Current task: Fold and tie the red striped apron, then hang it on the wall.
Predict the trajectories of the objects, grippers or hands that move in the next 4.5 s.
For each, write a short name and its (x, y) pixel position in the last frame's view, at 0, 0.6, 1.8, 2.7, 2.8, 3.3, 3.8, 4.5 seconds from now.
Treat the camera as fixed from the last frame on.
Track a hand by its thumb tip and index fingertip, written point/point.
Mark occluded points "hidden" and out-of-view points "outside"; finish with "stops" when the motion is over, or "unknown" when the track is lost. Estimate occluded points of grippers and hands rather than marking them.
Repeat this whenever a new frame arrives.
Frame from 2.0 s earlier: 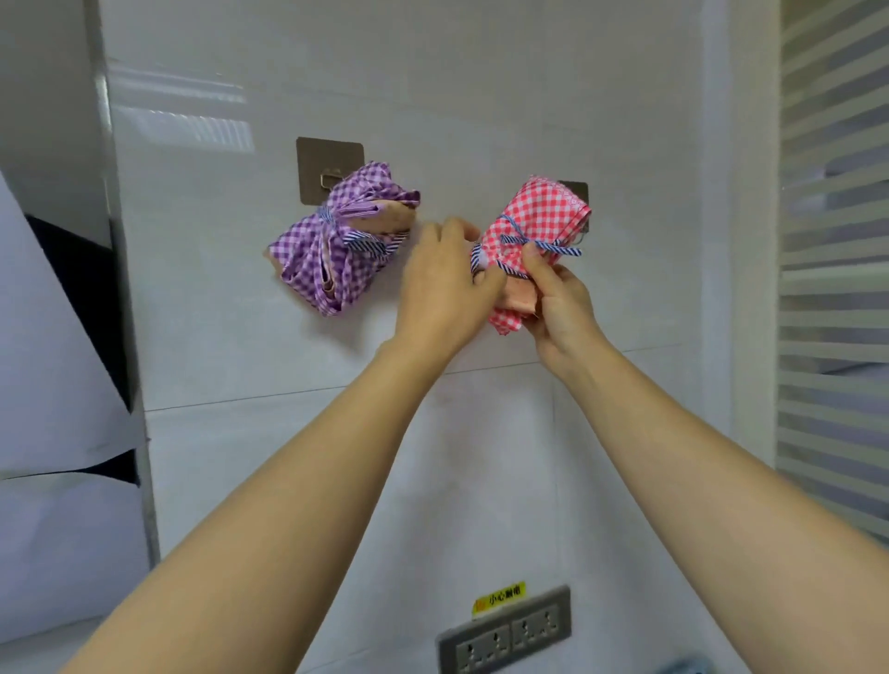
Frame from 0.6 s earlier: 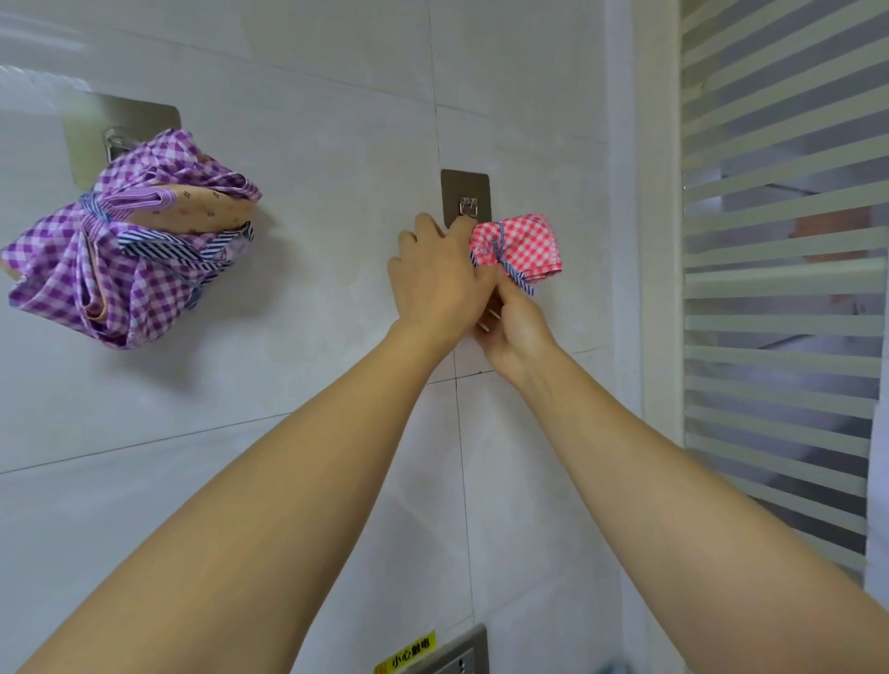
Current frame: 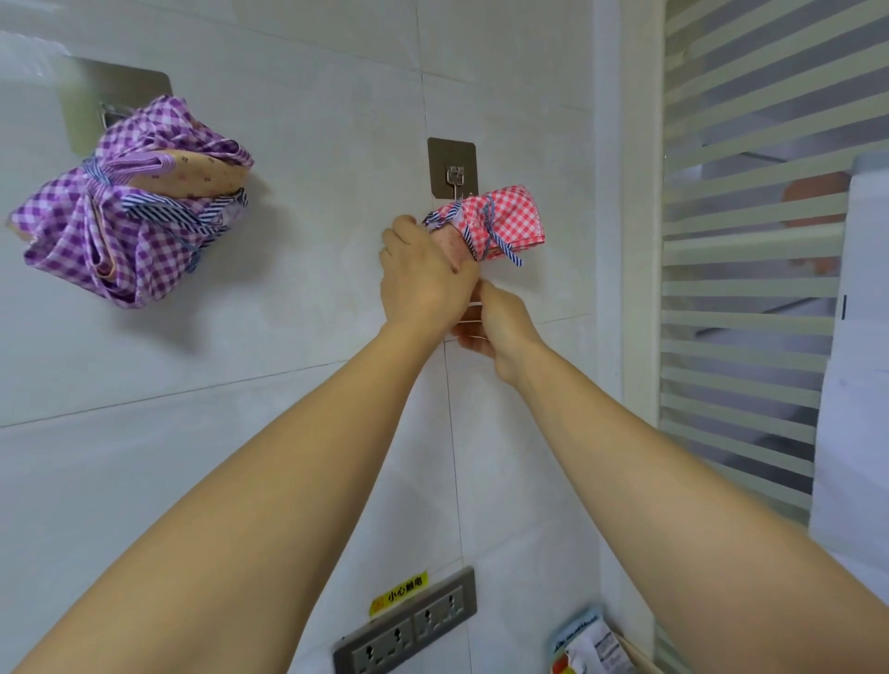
left hand: (470, 253)/(416, 220) (574, 669)/outside outside unknown
right hand: (471, 283)/(450, 298) outside outside unknown

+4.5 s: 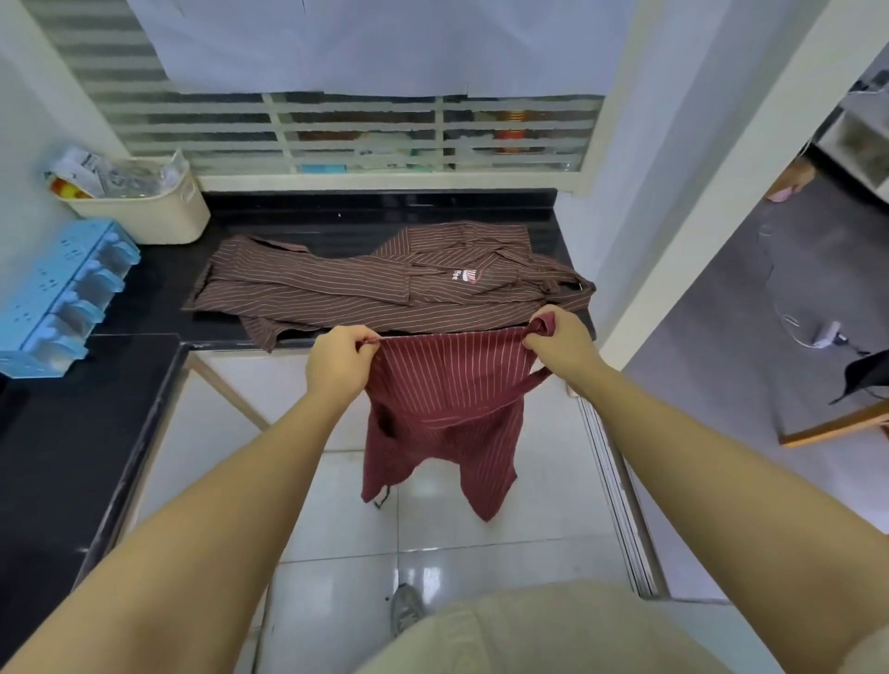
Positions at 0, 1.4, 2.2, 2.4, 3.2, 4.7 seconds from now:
red striped apron: (444, 407) (448, 417) (452, 448) (457, 437) (480, 444) (498, 444)
left hand: (369, 337)/(380, 342) (367, 359)/(369, 365) (454, 329)/(443, 339) (456, 335)/(453, 340) (465, 351)/(468, 350) (462, 392)/(448, 372)
right hand: (530, 339)/(528, 332) (529, 353)/(542, 357) (455, 328)/(459, 340) (458, 326)/(462, 338) (469, 331)/(467, 341) (476, 355)/(492, 359)

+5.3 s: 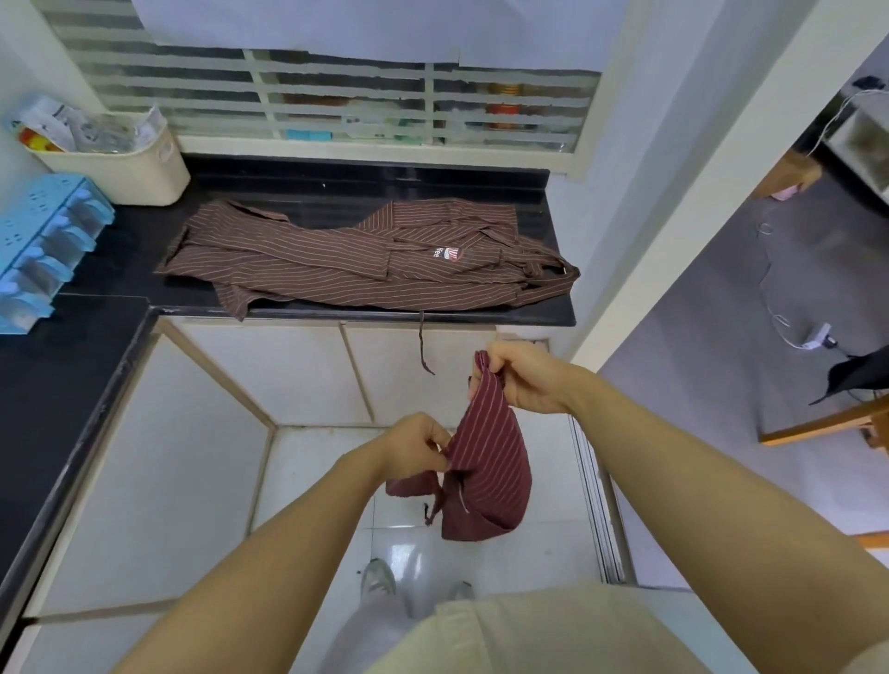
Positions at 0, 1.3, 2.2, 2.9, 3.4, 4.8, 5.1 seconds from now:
red striped apron: (483, 459) (481, 410) (478, 412) (462, 419) (457, 469) (444, 258) (363, 210)
left hand: (443, 466)/(450, 473) (410, 414)/(418, 418) (435, 402)/(410, 434) (383, 436)/(399, 432) (403, 441)/(434, 428) (352, 203)/(351, 201) (282, 176)/(274, 173)
right hand: (490, 374)/(481, 374) (529, 335)/(528, 331) (520, 327)/(525, 329) (500, 313)/(487, 320) (481, 346)/(509, 330) (431, 175)/(430, 187) (349, 136)/(353, 148)

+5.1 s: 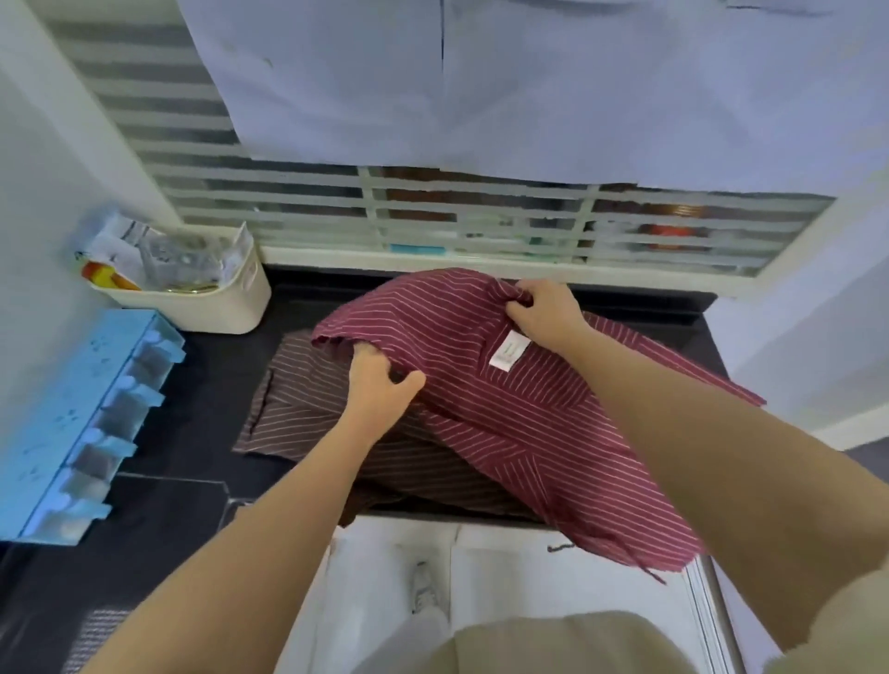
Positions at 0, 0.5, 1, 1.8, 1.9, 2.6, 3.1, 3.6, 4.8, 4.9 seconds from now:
red striped apron: (521, 403) (471, 417) (514, 420) (532, 425) (529, 425) (495, 407) (495, 407) (495, 399) (487, 402) (489, 402)
left hand: (423, 371)/(411, 363) (354, 390)/(327, 383) (494, 373)/(501, 363) (542, 349)/(537, 344) (538, 351)/(533, 345) (573, 367)/(571, 363) (579, 408)/(575, 404) (505, 456)/(490, 491) (442, 483)/(437, 492) (438, 485)/(420, 490)
right hand: (509, 305)/(513, 319) (451, 340)/(452, 311) (626, 380)/(631, 356) (650, 342)/(658, 350) (644, 341)/(650, 350) (654, 418)/(681, 420) (677, 478)/(695, 492) (621, 491)/(626, 512) (563, 512)/(559, 519) (562, 486)/(561, 501)

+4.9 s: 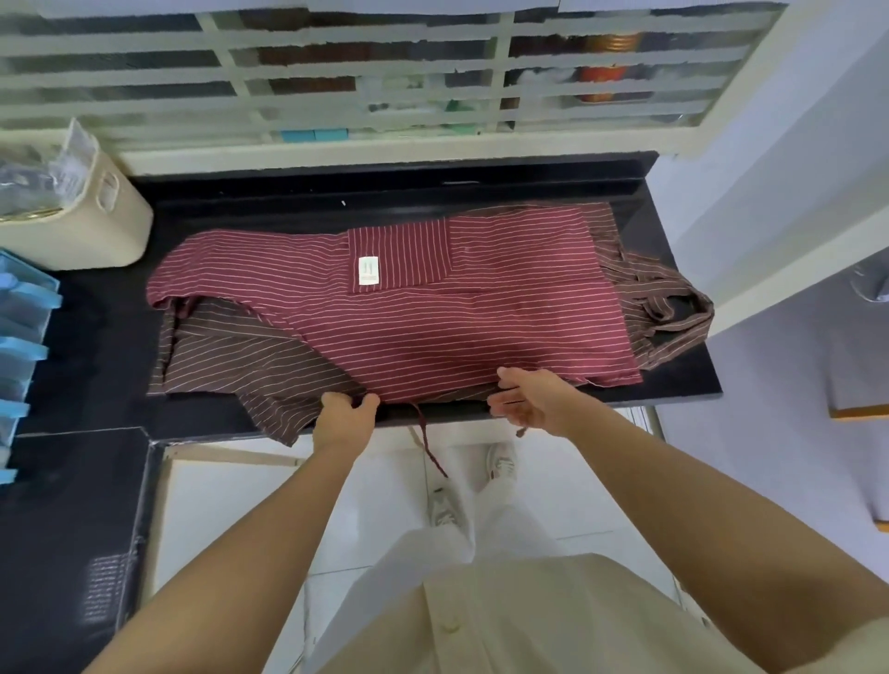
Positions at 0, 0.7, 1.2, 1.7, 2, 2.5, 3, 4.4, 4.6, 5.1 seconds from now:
left hand: (370, 393)/(355, 401) (362, 334)/(352, 318) (378, 321)/(348, 330) (368, 312)/(335, 327) (351, 318)/(353, 358) (352, 359)/(387, 332) (353, 383)/(369, 365) (343, 411)/(354, 411) (330, 401)/(345, 406) (350, 403)/(338, 409)
right hand: (496, 374)/(498, 389) (461, 331)/(450, 335) (455, 343)/(462, 322) (432, 330)/(429, 321) (443, 368)/(409, 340) (401, 417)/(376, 410) (407, 446)/(405, 433) (360, 394)/(367, 400) (350, 417)/(354, 427) (418, 382)/(416, 389)

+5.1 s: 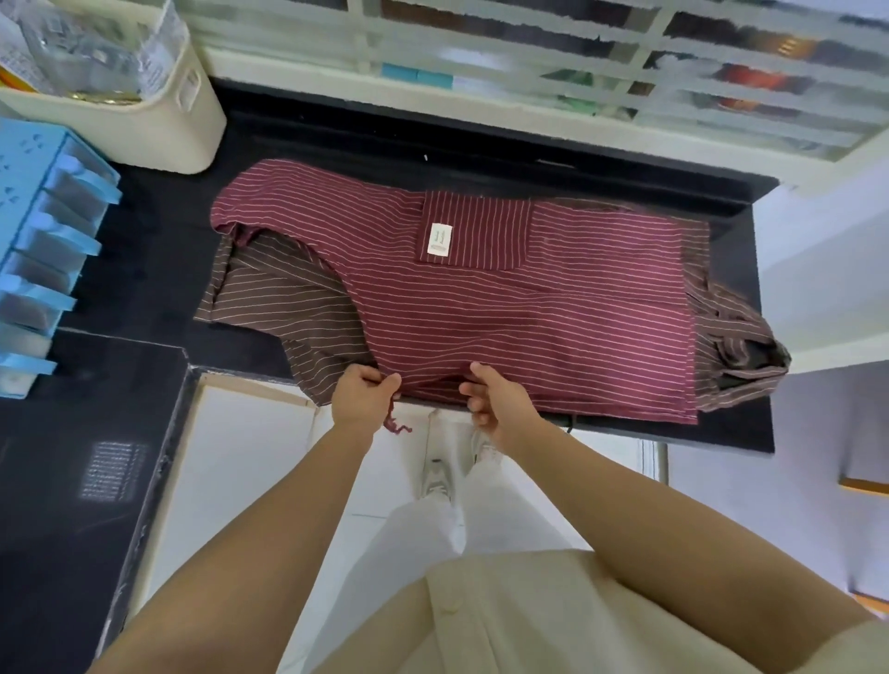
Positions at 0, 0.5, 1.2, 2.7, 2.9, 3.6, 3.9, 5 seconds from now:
red striped apron: (479, 295) (504, 295) (515, 301) (476, 273) (476, 273) (530, 273) (536, 310) (571, 317)
left hand: (395, 375)/(381, 377) (480, 399)/(465, 369) (467, 404)/(471, 392) (340, 289)/(351, 291) (260, 238)/(269, 245) (464, 287)/(479, 276) (470, 316)/(481, 319) (520, 271)/(509, 252)
right hand: (469, 370)/(465, 376) (669, 391)/(664, 405) (687, 402)/(677, 415) (475, 283)/(480, 275) (382, 250)/(382, 219) (491, 229)/(476, 235) (592, 260)/(555, 291) (654, 263)/(662, 271)

